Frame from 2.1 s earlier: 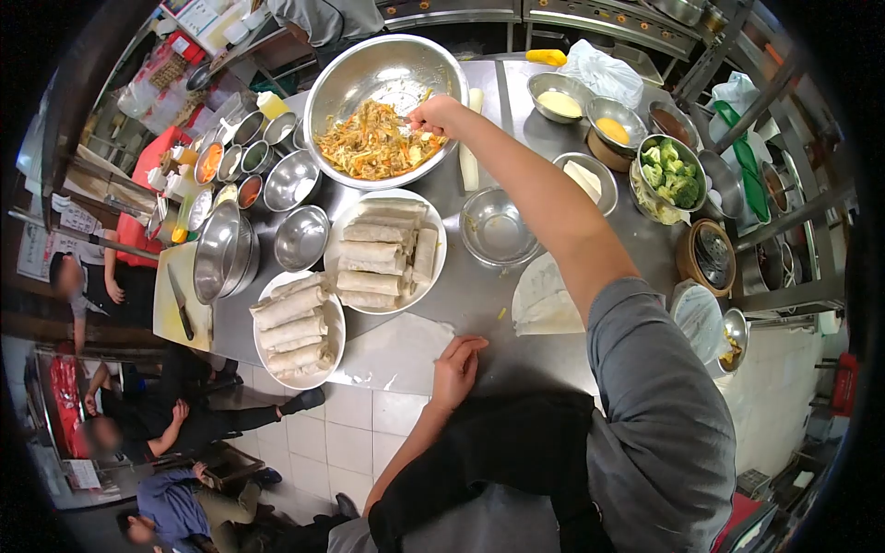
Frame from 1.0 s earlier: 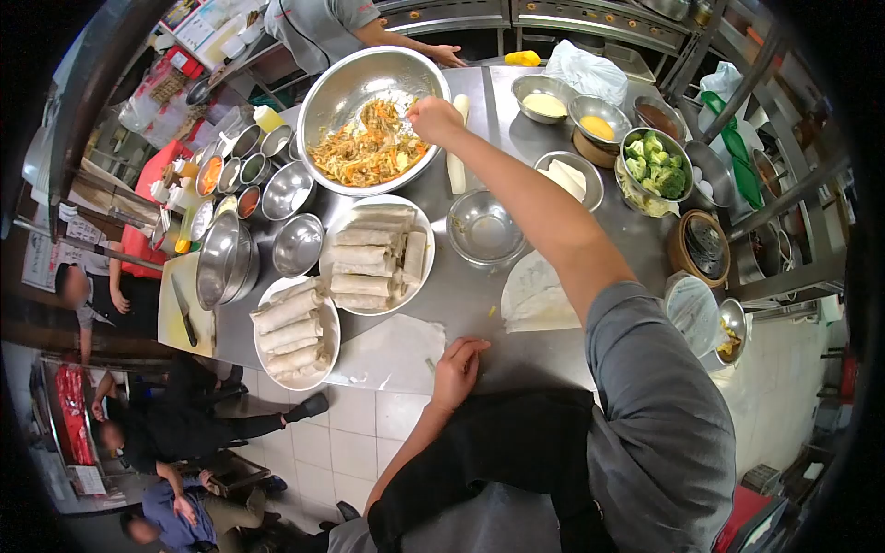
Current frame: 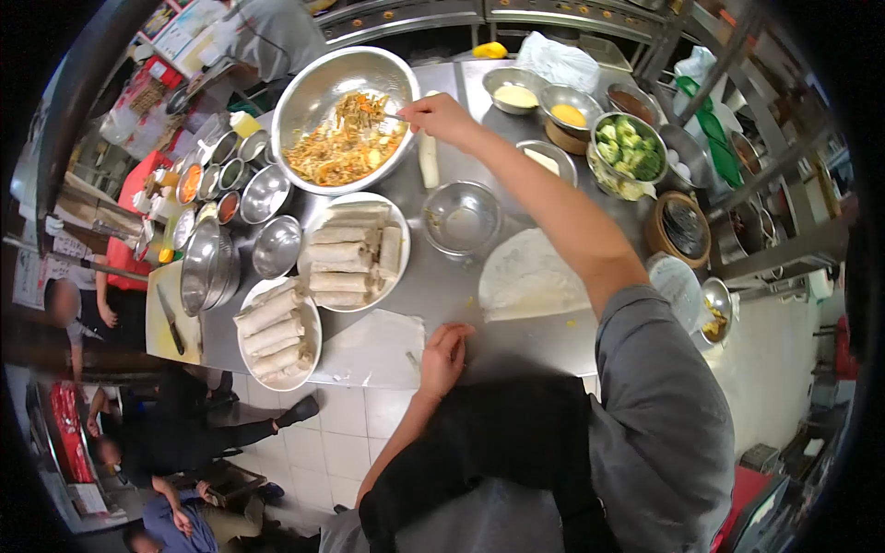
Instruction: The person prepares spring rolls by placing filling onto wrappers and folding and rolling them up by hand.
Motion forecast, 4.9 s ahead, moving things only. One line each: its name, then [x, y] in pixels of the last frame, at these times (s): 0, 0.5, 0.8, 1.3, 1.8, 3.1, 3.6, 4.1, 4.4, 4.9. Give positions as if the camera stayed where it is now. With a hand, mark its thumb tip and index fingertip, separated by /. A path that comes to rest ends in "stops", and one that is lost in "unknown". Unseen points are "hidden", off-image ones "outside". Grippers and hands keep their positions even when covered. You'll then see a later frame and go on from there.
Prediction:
metal fork: [384, 115] [570, 257] [571, 283] [578, 287] [583, 289] [410, 157] stops
portion of shredded vegetable filling: [359, 111] [544, 259] [544, 285] [548, 290] [545, 291] stops
left hand: [462, 339]/[469, 330] [493, 324]/[494, 304] [531, 302]/[539, 269] [527, 299]/[541, 285] [534, 308]/[532, 284] [531, 307]/[532, 270] [529, 307]/[529, 281] [519, 306]/[524, 282] [532, 299]/[537, 273] [533, 307]/[536, 282]
right hand: [408, 118]/[398, 117] [589, 262]/[580, 253] [585, 288]/[577, 281] [592, 295]/[586, 287] [600, 302]/[596, 293] [543, 282]/[537, 257] [541, 305]/[537, 281] [557, 295]/[548, 274] [558, 287]/[555, 274] [545, 303]/[543, 283]

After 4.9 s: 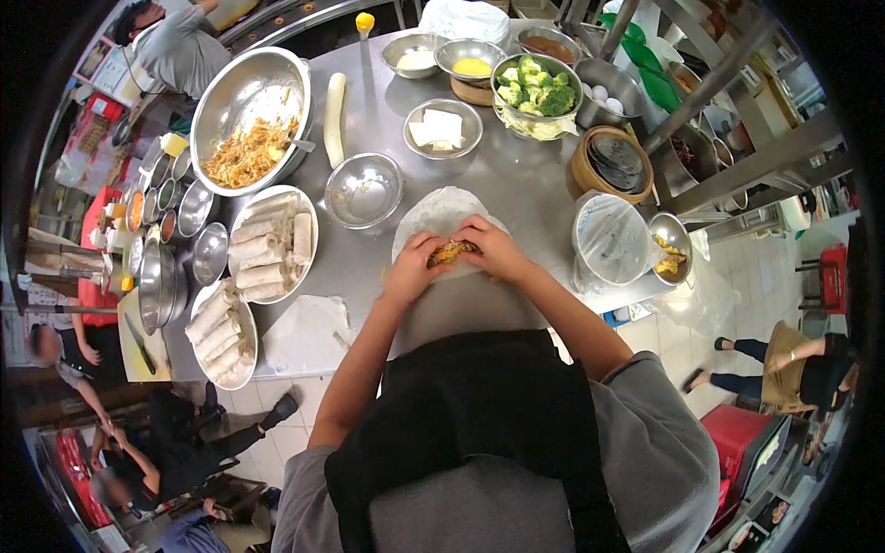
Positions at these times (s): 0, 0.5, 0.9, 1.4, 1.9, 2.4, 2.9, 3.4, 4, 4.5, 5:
left hand: [448, 269]/[446, 242] [436, 266]/[432, 240] [432, 272]/[430, 246] [434, 270]/[420, 235] [447, 271]/[443, 242] [446, 273]/[445, 241] [454, 268]/[451, 236] [449, 265]/[446, 236] [419, 255]/[416, 238] [401, 249]/[390, 244] [413, 262]/[397, 259]
right hand: [461, 262]/[455, 242] [463, 246]/[459, 236] [475, 258]/[461, 235] [478, 257]/[457, 232] [463, 264]/[451, 231] [473, 262]/[464, 235] [484, 246]/[470, 226] [467, 258]/[463, 234] [482, 238]/[478, 227] [464, 245]/[463, 232] [431, 269]/[433, 250]

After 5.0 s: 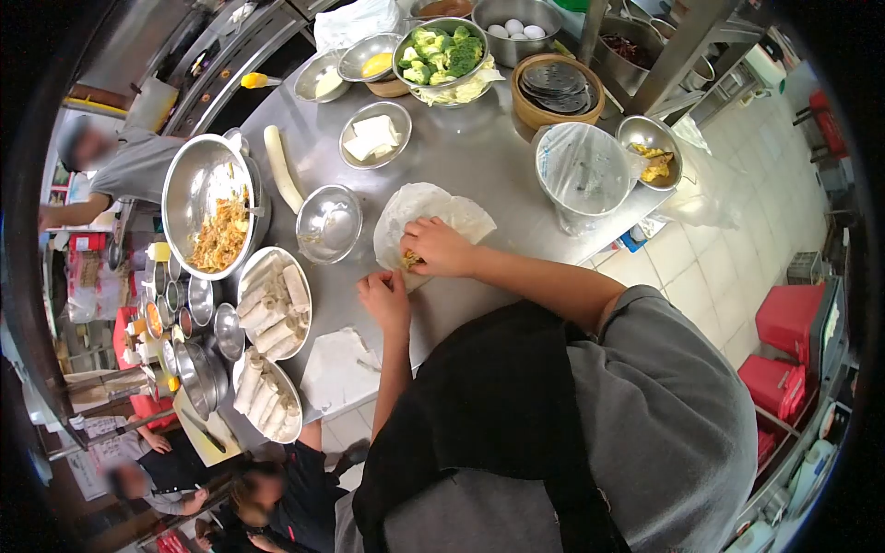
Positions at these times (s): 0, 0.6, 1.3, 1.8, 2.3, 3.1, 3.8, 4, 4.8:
portion of shredded vegetable filling: [413, 256] [416, 255] [432, 246] [437, 238] [437, 238] hidden hidden hidden hidden
left hand: [398, 270]/[383, 273] [411, 261]/[402, 266] [422, 268]/[421, 255] [427, 264]/[421, 244] [430, 257]/[419, 239] [432, 265]/[424, 257] [442, 279]/[430, 271] [444, 273]/[431, 266] [432, 258]/[426, 255]
right hand: [416, 270]/[410, 252] [419, 264]/[412, 250] [434, 256]/[412, 238] [471, 220]/[480, 206] [454, 223]/[446, 204] [443, 245]/[423, 231] [445, 252]/[435, 239] [444, 252]/[434, 239] [457, 252]/[431, 240]

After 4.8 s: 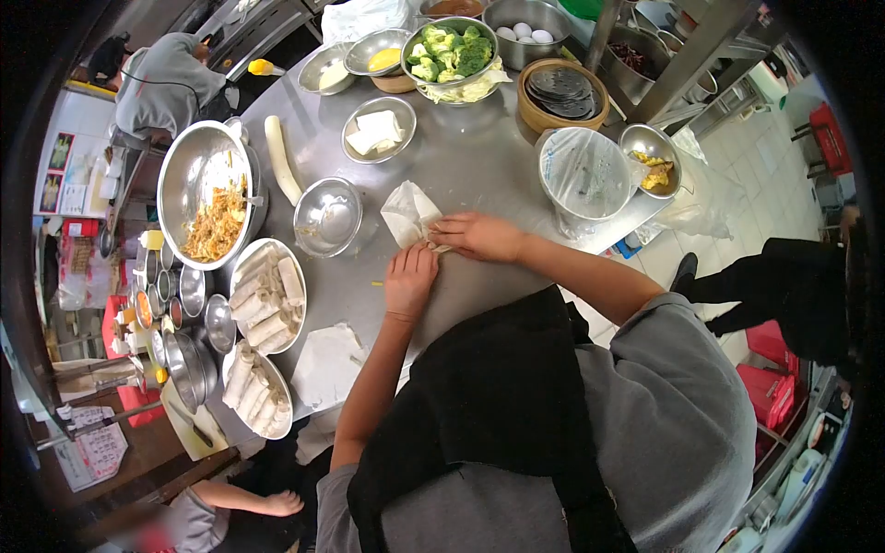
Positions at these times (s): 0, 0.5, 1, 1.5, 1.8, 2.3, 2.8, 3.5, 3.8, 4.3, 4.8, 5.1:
left hand: [432, 255]/[426, 252] [429, 271]/[422, 247] [416, 252]/[416, 240] [406, 238]/[404, 227] [406, 230]/[406, 227] [419, 239]/[416, 221] [431, 242]/[420, 222] [428, 246]/[422, 223] [425, 246]/[424, 225] [427, 246]/[424, 223] [425, 239]/[424, 218] [423, 237]/[420, 220]
right hand: [457, 251]/[431, 237] [446, 251]/[431, 239] [442, 244]/[427, 235] [432, 228]/[427, 225] [428, 225]/[429, 219] [426, 225]/[426, 219] [410, 205]/[414, 199] [401, 212]/[399, 207] [426, 198]/[420, 196] [418, 211]/[417, 208] [418, 201]/[414, 202] [440, 239]/[427, 222]

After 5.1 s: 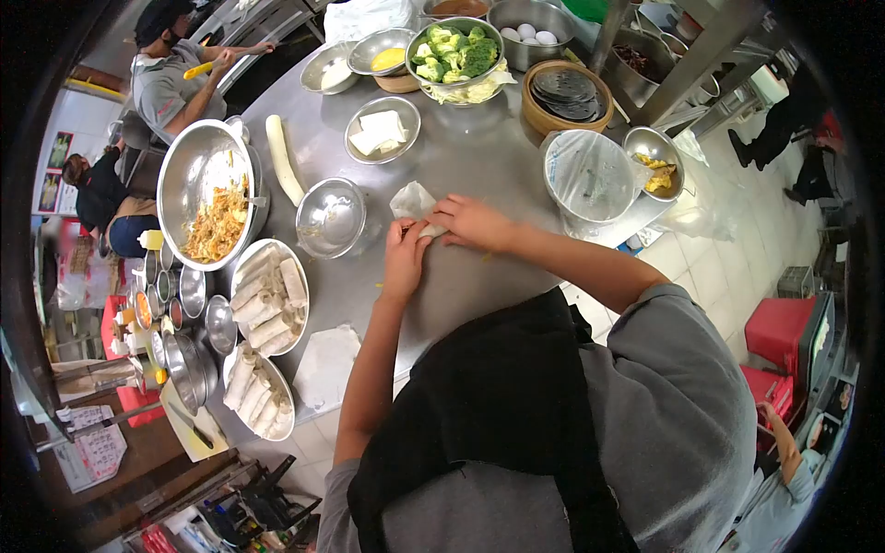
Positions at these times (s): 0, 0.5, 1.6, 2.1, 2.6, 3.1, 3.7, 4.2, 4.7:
thin white spring roll wrapper: [420, 217] [418, 220] [418, 219] [415, 218] [416, 226] [421, 233] [422, 228] [423, 226] [423, 236]
right hand: [444, 240]/[431, 223] [442, 237]/[429, 224] [431, 221]/[428, 212] [436, 233]/[420, 215] [441, 241]/[424, 223] [358, 218]/[350, 222] [394, 205]/[388, 223] [415, 206]/[397, 218] [347, 232]/[347, 244]

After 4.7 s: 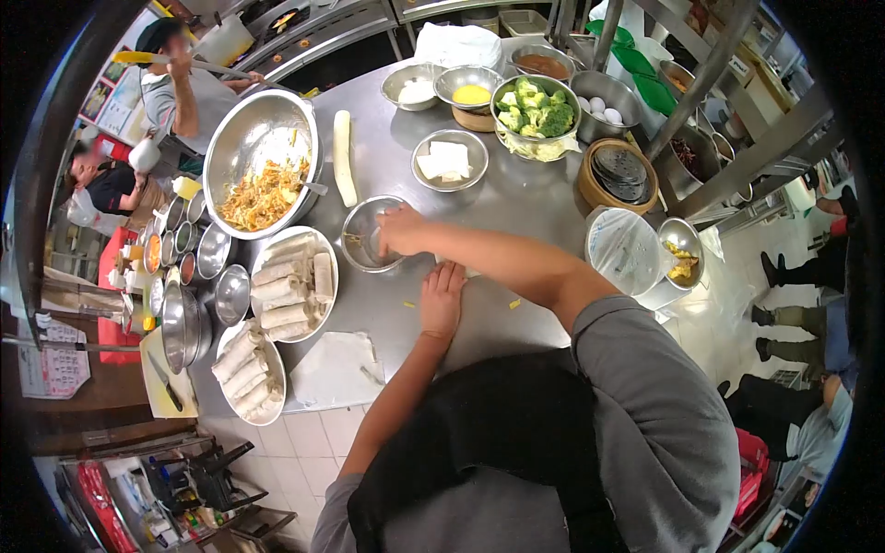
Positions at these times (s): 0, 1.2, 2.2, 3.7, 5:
right hand: [393, 246]/[389, 257] [393, 238]/[385, 244] [399, 242]/[392, 247] [480, 281]/[469, 258] [481, 257]/[466, 243]

